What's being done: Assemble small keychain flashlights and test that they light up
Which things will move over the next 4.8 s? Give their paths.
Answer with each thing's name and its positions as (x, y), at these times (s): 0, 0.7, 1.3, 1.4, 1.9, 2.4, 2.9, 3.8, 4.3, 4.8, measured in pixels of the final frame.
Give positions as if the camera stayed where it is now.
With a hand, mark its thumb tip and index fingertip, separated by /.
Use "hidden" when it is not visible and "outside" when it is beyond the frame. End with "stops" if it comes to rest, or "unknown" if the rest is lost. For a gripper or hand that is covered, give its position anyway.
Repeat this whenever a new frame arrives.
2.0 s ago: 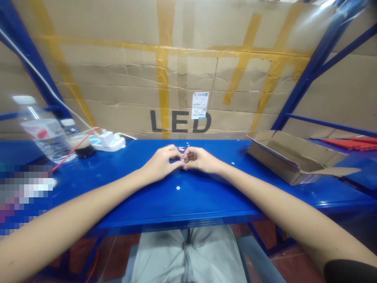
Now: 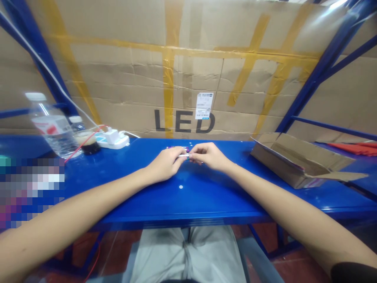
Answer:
silver keychain flashlight: (183, 156) (184, 155) (176, 154) (176, 155) (179, 155) (181, 155) (183, 155) (184, 155) (182, 155) (181, 152)
silver carabiner clip: hidden hidden (201, 161) (201, 160) hidden hidden hidden hidden hidden (196, 152)
left hand: (186, 156)/(187, 160) (184, 156)/(187, 159) (183, 154)/(182, 154) (183, 155)/(181, 156) (182, 155)/(184, 155) (180, 157)/(184, 154) (183, 160)/(187, 159) (182, 158)/(185, 160) (179, 159)/(181, 159) (176, 153)/(177, 153)
right hand: (188, 156)/(191, 159) (189, 157)/(195, 157) (204, 161)/(205, 158) (204, 164)/(203, 161) (195, 158)/(193, 162) (191, 160)/(188, 163) (189, 160)/(184, 161) (192, 160)/(186, 161) (193, 159)/(191, 163) (196, 150)/(191, 147)

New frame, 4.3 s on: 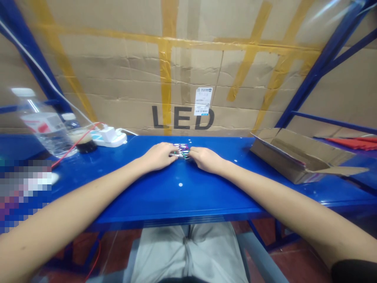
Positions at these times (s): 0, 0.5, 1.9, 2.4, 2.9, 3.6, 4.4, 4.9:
silver keychain flashlight: (181, 153) (180, 149) (184, 159) stops
left hand: (178, 156)/(180, 156) (175, 150)/(176, 150) (166, 132)/(184, 144) (165, 133)/(183, 144) stops
right hand: (193, 156)/(190, 160) (196, 147)/(190, 144) (184, 162)/(187, 159) (183, 164)/(184, 159) (184, 163)/(186, 160) (183, 164)/(187, 161) (183, 165)/(188, 163) (184, 164)/(184, 160)

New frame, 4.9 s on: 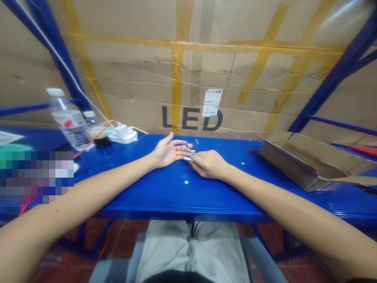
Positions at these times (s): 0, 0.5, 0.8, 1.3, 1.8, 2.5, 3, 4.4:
left hand: (173, 132)/(188, 142) (173, 131)/(188, 142) (174, 132)/(188, 142) (174, 132)/(188, 143) (188, 152)/(185, 155) (176, 156)/(172, 156) (165, 143)/(159, 147) (164, 147)/(163, 147)
right hand: (191, 163)/(191, 159) (192, 160)/(191, 158) (192, 160)/(189, 156) (192, 160)/(187, 154) (192, 160)/(187, 149) (198, 157)/(194, 156) (211, 147)/(212, 152) (208, 155)/(204, 148)

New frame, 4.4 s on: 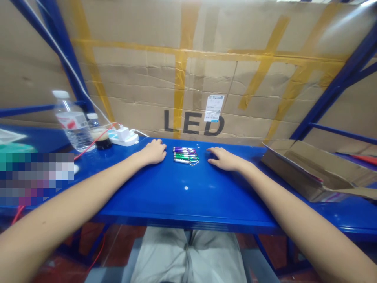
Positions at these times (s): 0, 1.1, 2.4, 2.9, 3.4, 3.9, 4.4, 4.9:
silver keychain flashlight: (182, 161) (187, 162) (183, 158) (180, 159) (175, 160) (170, 161) (166, 163) hidden
silver carabiner clip: (194, 163) (200, 163) (200, 158) (202, 159) (203, 159) (203, 159) (203, 159) (198, 160)
left hand: (165, 151)/(164, 150) (185, 164)/(188, 164) (191, 160)/(186, 165) (181, 163)/(182, 163) (178, 157)/(181, 158) (174, 154)/(175, 153) (172, 154)/(168, 158) (190, 163)/(190, 160)
right hand: (209, 160)/(205, 152) (195, 164)/(197, 165) (198, 159)/(199, 163) (197, 160)/(200, 165) (198, 160)/(202, 165) (198, 159)/(204, 165) (198, 160)/(204, 165) (193, 162)/(197, 168)

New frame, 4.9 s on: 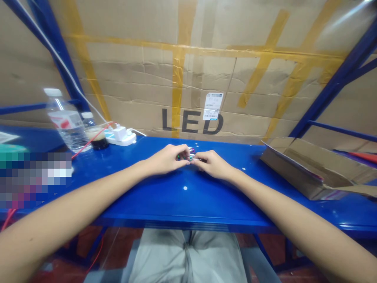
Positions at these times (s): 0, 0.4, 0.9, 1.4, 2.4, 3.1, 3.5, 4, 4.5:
silver carabiner clip: (197, 160) (193, 159) (191, 160) (192, 164) (199, 157) (201, 164) (203, 169) stops
silver flashlight end cap: (191, 160) (189, 159) (187, 159) (188, 163) (184, 154) hidden hidden hidden hidden
left hand: (189, 162)/(189, 160) (189, 162)/(187, 160) (185, 161)/(186, 160) (188, 165)/(185, 167) (185, 157)/(182, 155) (192, 165)/(191, 167) (184, 151)/(188, 151) (180, 160)/(182, 162) (181, 162)/(187, 165)
right hand: (192, 161)/(196, 167) (191, 159)/(196, 167) (193, 158)/(191, 159) (196, 162)/(193, 166) (203, 154)/(201, 157) (196, 167)/(196, 166) (199, 161)/(199, 163) (204, 161)/(203, 162) (204, 161)/(198, 164)

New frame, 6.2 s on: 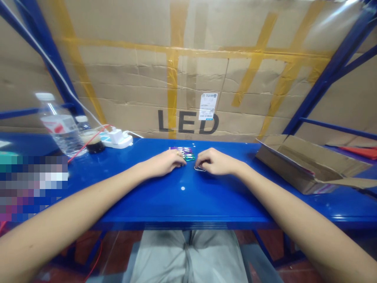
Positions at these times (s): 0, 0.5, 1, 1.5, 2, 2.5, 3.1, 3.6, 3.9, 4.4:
green keychain flashlight: (186, 158) (186, 158) (182, 156) (182, 158) (183, 148) (185, 153) (184, 151) (177, 149) (176, 154) (178, 158)
green flashlight end cap with clip: hidden hidden (193, 157) (193, 158) (192, 147) (196, 151) stops
left hand: (180, 163)/(188, 167) (180, 164)/(186, 168) (174, 155)/(175, 157) (177, 160)/(177, 160) (179, 150)/(180, 149) (185, 157)/(189, 151) (182, 151)/(181, 157) (178, 147)/(181, 148) (177, 155)/(181, 156) (174, 158)/(178, 160)
right hand: (205, 165)/(196, 171) (206, 167)/(202, 176) (205, 157)/(197, 162) (202, 157)/(195, 161) (195, 153)/(191, 145) (192, 155)/(197, 156) (196, 153)/(192, 154) (198, 151)/(196, 153) stops

